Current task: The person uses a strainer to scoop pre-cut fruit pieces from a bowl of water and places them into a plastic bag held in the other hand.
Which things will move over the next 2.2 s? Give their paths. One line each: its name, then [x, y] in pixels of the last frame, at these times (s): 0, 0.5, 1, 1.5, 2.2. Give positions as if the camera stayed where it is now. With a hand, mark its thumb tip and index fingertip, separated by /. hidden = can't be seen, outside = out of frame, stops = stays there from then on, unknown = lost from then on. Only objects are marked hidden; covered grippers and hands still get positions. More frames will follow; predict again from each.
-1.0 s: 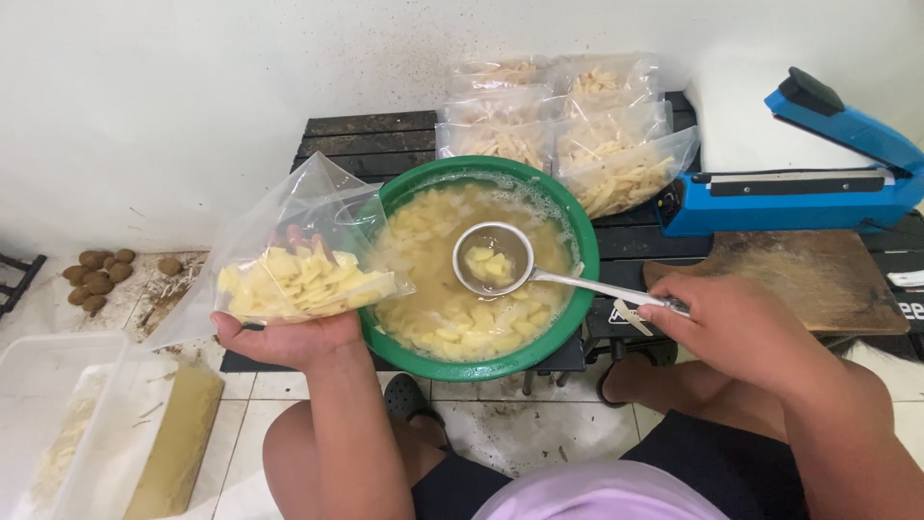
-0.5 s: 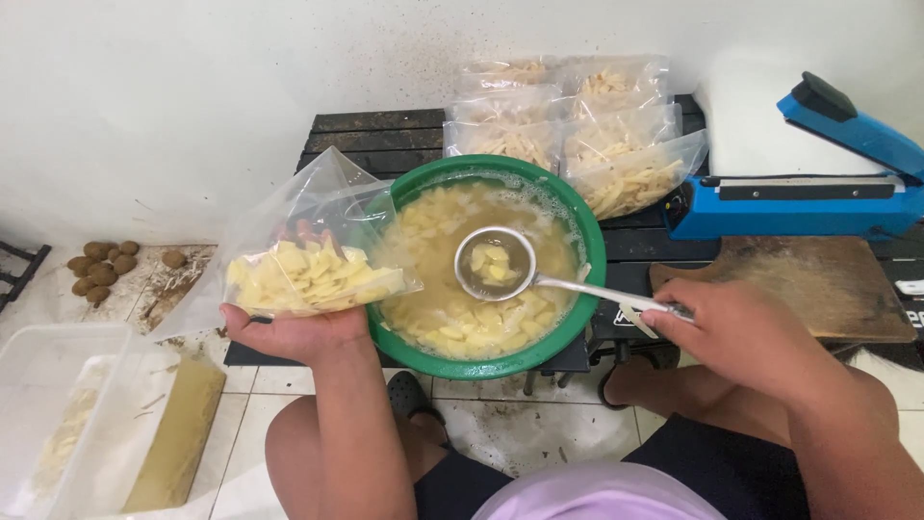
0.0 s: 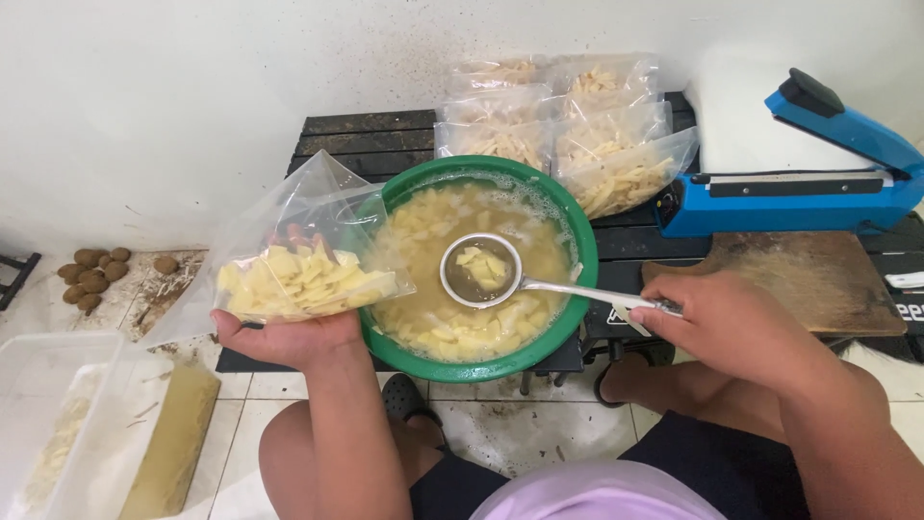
right hand: [637, 313]/[668, 327] [637, 310]/[656, 316] [641, 310]/[656, 321] [636, 312]/[642, 312] [643, 309]/[646, 323]

